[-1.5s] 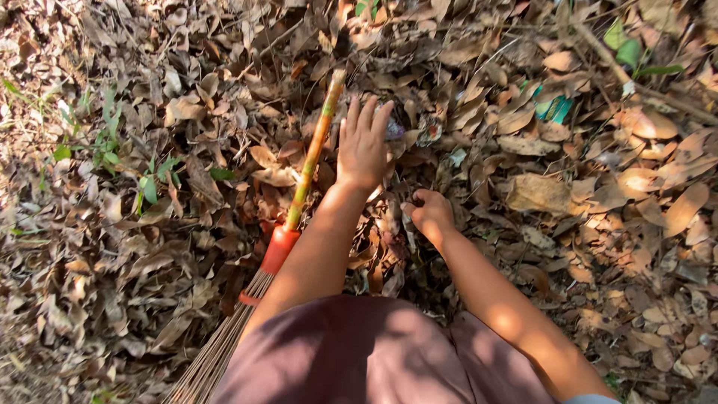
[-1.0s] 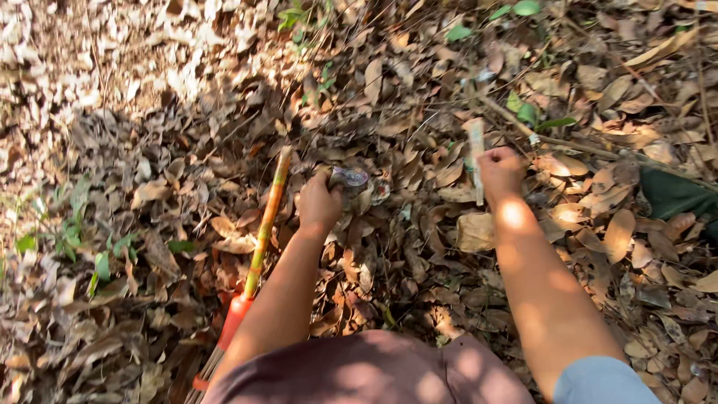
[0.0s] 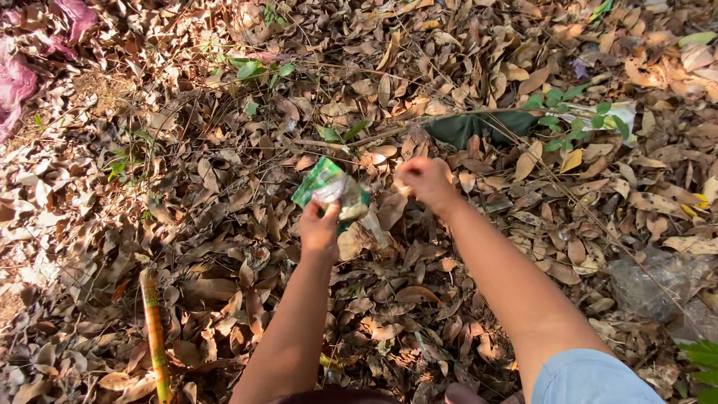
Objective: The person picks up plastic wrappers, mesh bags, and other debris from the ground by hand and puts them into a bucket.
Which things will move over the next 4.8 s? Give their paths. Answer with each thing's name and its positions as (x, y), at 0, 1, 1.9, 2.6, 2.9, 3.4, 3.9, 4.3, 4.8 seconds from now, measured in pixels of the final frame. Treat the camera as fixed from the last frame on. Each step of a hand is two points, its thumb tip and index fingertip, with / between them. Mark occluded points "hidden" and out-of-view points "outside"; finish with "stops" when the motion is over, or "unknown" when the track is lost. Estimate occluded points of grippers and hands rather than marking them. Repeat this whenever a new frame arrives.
bunch of wrappers with green packet: (332, 193) (331, 210) (431, 225) (419, 212) (402, 201) (338, 193) (330, 185) (283, 208) (255, 249)
dirty crumpled plastic bag: (656, 286) (656, 286) (672, 271) (508, 185) (425, 200) hidden hidden hidden hidden
white plastic wrapper: (604, 118) (604, 118) (604, 118) (604, 118) (604, 118) (604, 118) (532, 69) (308, 162) (273, 223)
left hand: (336, 201)/(332, 196) (332, 225)/(318, 212) (427, 236)/(418, 216) (416, 224)/(417, 216) (397, 214)/(396, 203) (337, 207)/(333, 199) (330, 196)/(331, 187) (288, 214)/(286, 205) (259, 250)/(257, 251)
right hand: (401, 176)/(400, 178) (476, 180)/(487, 169) (658, 257)/(680, 259) (498, 193)/(509, 179) (436, 209)/(424, 186) (614, 116)/(607, 118) (506, 126)/(507, 113) (316, 190)/(305, 195) (351, 173)/(359, 141)

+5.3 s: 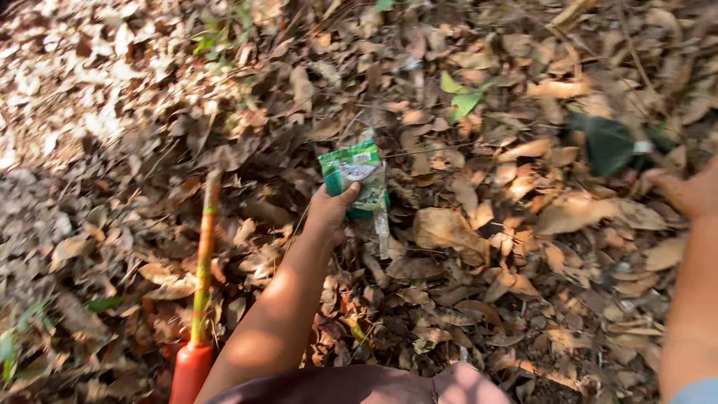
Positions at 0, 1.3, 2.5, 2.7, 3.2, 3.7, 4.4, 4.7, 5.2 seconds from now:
bunch of wrappers with green packet: (355, 177) (240, 192) outside outside outside outside outside stops

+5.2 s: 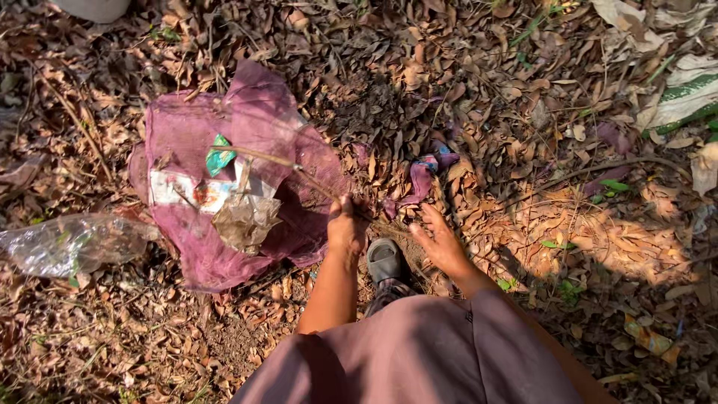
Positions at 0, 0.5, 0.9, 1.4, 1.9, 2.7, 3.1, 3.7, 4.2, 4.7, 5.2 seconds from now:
long thin branch: (331, 196) (347, 222) (347, 222) (347, 222) (347, 222) (347, 222) (347, 222) hidden hidden hidden hidden
pink mesh bag with blue label: (426, 173) (426, 173) (417, 164) (379, 142) (277, 125) (199, 203) (199, 203) (199, 203) hidden hidden hidden
left hand: (345, 197)/(352, 198) (334, 236)/(335, 233) (357, 231)/(356, 227) (372, 195)/(349, 182) (263, 207)/(256, 200) (312, 271)/(298, 259) (410, 272)/(407, 252) (518, 304)/(520, 283) (627, 345)/(649, 327) (699, 314)/outside (668, 346)/(705, 331)
right hand: (411, 226)/(425, 201) (423, 184)/(431, 181) (413, 168)/(411, 167) (427, 174)/(419, 171) (308, 121)/(301, 113) (354, 231)/(349, 216) (454, 263)/(458, 254) (522, 343)/(528, 335) (616, 389)/(631, 392) (605, 394)/(610, 398) (583, 403)/outside

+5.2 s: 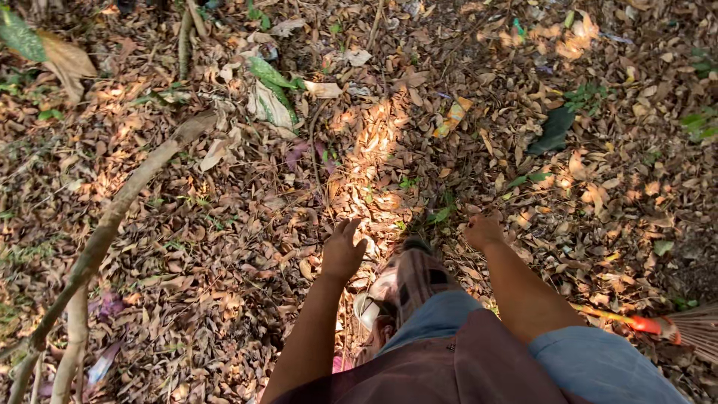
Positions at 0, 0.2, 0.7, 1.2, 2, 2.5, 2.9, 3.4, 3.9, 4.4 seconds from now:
orange plastic wrapper: (452, 117) (452, 117) (452, 117) (452, 117) (465, 134) (460, 141) (459, 146) (433, 149) (450, 158) (465, 180)
thin vine with green leaves: (525, 180) (525, 180) (525, 180) (525, 180) (525, 180) (525, 180) (525, 180) (525, 180) (525, 180) (549, 219)
left hand: (366, 241)/(358, 218) (390, 220)/(386, 199) (446, 136)/(444, 121) (434, 125)/(431, 115) (459, 137)/(456, 134) (458, 144)/(452, 144) (459, 147)/(450, 147) (437, 153)/(430, 155) (451, 162)/(444, 168) (463, 183)/(453, 186)
right hand: (463, 230)/(471, 220) (470, 221)/(479, 213) (473, 150)/(477, 150) (455, 126)/(456, 127) (547, 147)/(566, 151) (563, 162)/(561, 166) (516, 151)/(518, 156) (474, 155)/(479, 155) (492, 203)/(497, 192) (509, 219)/(519, 228)

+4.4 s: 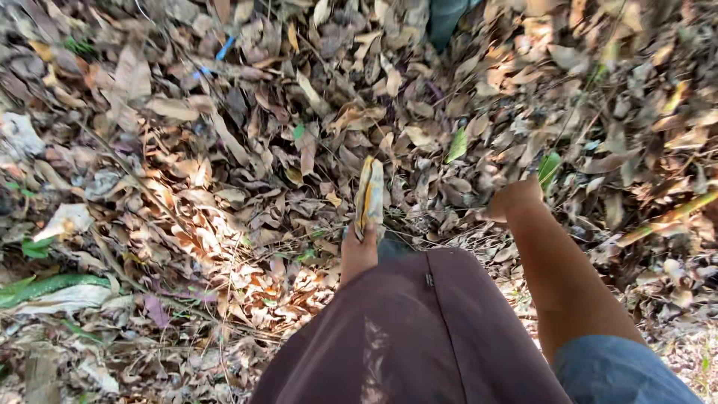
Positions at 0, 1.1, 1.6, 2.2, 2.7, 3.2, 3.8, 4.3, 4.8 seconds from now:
orange plastic wrapper: (368, 198) outside (624, 237) outside hidden (123, 27) outside outside outside
thin vine with green leaves: (544, 174) (515, 284) (518, 205) (466, 170) (411, 195) (364, 141) stops
left hand: (370, 223)/(361, 224) outside (690, 309)/(543, 255) (708, 264)/outside unknown
right hand: (478, 216)/(500, 204) outside (546, 371)/(536, 372) outside/(707, 116) outside (492, 206)/(476, 190) outside outside outside

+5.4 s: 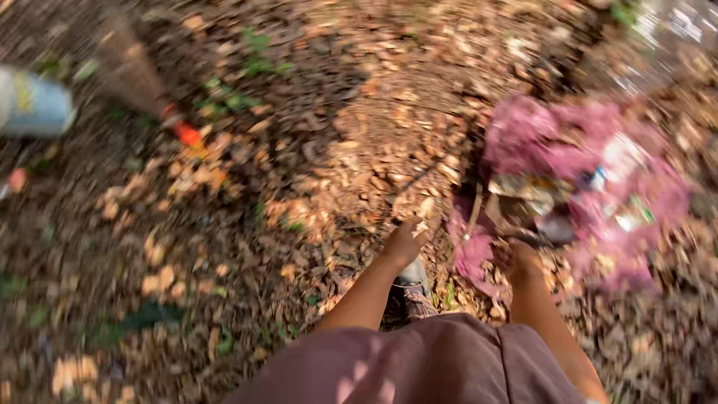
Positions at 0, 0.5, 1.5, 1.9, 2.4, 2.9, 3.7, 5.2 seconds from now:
stick broom with red collar: (185, 132) (185, 132) (185, 132) (221, 147) (89, 149) (18, 241) outside outside
left hand: (430, 233)/(419, 219) (303, 246)/(301, 243) (233, 205)/(235, 203) (244, 189)/(244, 191) (139, 197)/(142, 197) outside outside outside
right hand: (510, 234)/(506, 232) (391, 180)/(391, 182) (251, 176)/(253, 173) (256, 175)/(253, 175) (159, 191)/(153, 178) (72, 254)/(64, 255) outside outside

